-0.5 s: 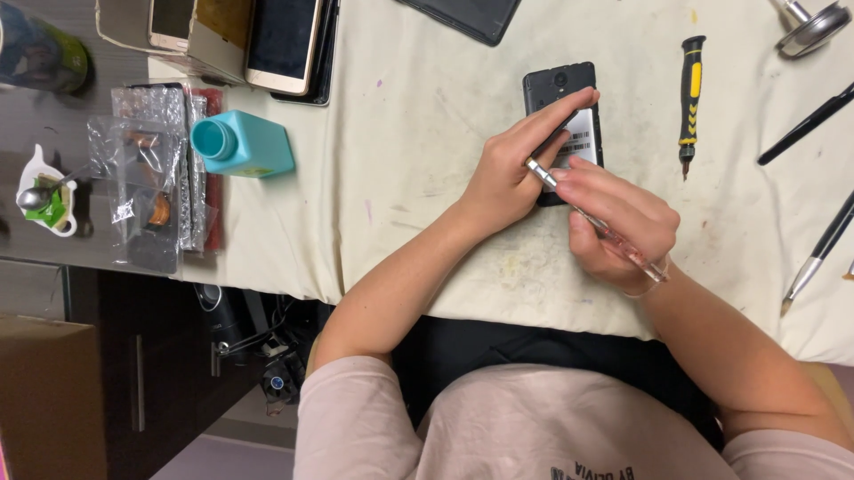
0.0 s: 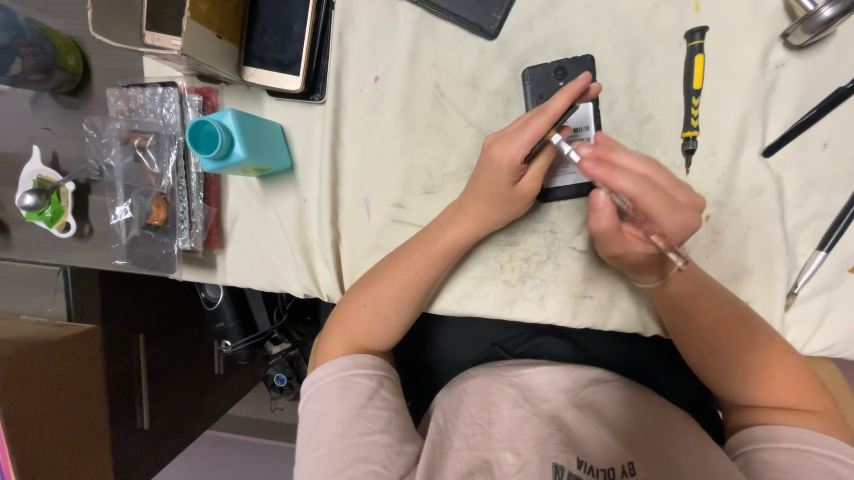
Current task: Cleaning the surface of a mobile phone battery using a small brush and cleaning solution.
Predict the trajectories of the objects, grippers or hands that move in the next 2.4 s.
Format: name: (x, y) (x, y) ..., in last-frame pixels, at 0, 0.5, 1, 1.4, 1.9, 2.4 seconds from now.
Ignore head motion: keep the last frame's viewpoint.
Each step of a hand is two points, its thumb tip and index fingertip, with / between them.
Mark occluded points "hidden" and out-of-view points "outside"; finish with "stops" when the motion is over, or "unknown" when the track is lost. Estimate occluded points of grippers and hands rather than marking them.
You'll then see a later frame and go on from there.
small brush with clear pink handle: (619, 201) (662, 176) (629, 185) (595, 219) (610, 205) (650, 171)
left hand: (555, 137)/(582, 80) (559, 128)/(557, 57) stops
right hand: (602, 184)/(586, 161) (638, 162)/(625, 139) (609, 174)/(594, 152) (579, 203)/(563, 184) (597, 189)/(579, 167) (630, 156)/(616, 134)

